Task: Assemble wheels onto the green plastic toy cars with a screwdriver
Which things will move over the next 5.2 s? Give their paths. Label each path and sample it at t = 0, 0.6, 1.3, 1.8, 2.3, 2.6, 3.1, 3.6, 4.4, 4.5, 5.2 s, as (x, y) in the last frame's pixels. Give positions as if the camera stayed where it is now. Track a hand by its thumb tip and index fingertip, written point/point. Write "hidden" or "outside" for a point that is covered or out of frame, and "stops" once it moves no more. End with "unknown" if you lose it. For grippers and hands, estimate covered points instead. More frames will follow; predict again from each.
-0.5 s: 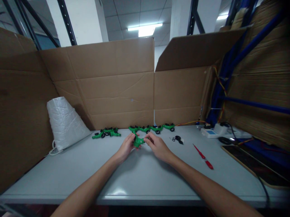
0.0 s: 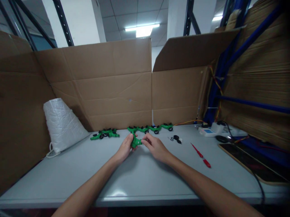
left hand: (134, 134)/(138, 137) (136, 135)/(138, 137) (134, 135)/(138, 135) (134, 135)/(138, 136) (135, 135)/(138, 137) (135, 135)/(138, 136) (136, 138)/(139, 136) (138, 137)/(140, 136) (138, 137)/(139, 135) (138, 138)/(139, 136) (141, 140)/(139, 139)

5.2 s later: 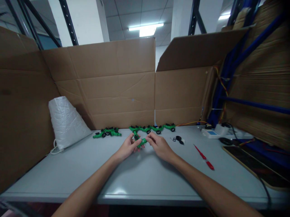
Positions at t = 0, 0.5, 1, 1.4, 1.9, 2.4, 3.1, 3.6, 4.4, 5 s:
right hand: (147, 138)/(148, 143) (147, 138)/(147, 141) (147, 140)/(146, 138) (147, 140)/(146, 140) (146, 141)/(145, 141) (146, 141)/(145, 141) (145, 143)/(145, 143) stops

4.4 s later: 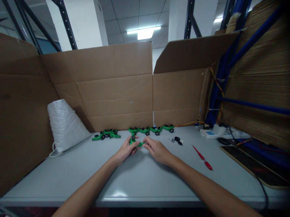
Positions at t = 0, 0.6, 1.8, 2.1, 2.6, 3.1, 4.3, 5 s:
right hand: (144, 145)/(144, 146) (144, 146)/(143, 147) (143, 146)/(143, 147) (143, 147)/(143, 148) (143, 147)/(143, 147) (160, 129)/(161, 132) (177, 133)/(178, 133) (177, 134)/(178, 134)

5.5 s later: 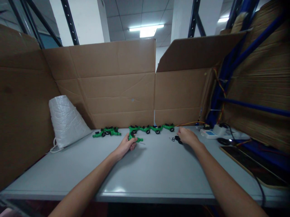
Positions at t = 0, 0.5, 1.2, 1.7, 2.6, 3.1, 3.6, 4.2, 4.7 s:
right hand: (178, 133)/(179, 134) (176, 133)/(179, 135) (173, 135)/(178, 137) (176, 132)/(181, 133) (178, 135)/(179, 133) (176, 136)/(178, 137) (177, 138)/(177, 137) (172, 138)/(170, 137) (171, 138)/(170, 139)

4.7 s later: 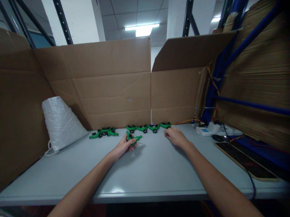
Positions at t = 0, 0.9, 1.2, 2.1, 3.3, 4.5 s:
green toy car body: (133, 139) (135, 141) (134, 141) (134, 141) (137, 144) (137, 144)
left hand: (137, 139)/(134, 139) (135, 135)/(135, 140) (135, 135)/(134, 140) (134, 134)/(134, 139) (137, 138)/(138, 140) (139, 141)/(140, 143)
right hand: (169, 136)/(167, 137) (165, 137)/(163, 139) (163, 138)/(159, 139) unknown

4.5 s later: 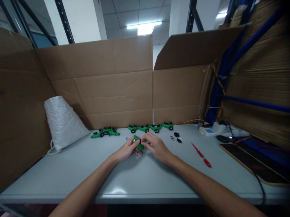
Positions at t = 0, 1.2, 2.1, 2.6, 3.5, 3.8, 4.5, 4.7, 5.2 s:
green toy car body: (139, 144) (145, 150) stops
screwdriver with blue and red handle: (127, 139) (127, 139) (135, 141) (132, 141) (143, 135) (148, 134) (143, 142) stops
left hand: (141, 141)/(142, 143) (144, 152)/(142, 150) (136, 139)/(137, 140) (130, 140)/(131, 141) (139, 139)/(139, 135) (143, 147)/(142, 144) (144, 151)/(142, 149) stops
right hand: (143, 142)/(143, 145) (143, 147)/(142, 147) (153, 137)/(150, 138) (152, 137)/(151, 139) (151, 141)/(147, 141) (152, 137)/(150, 139) (142, 148)/(143, 149) stops

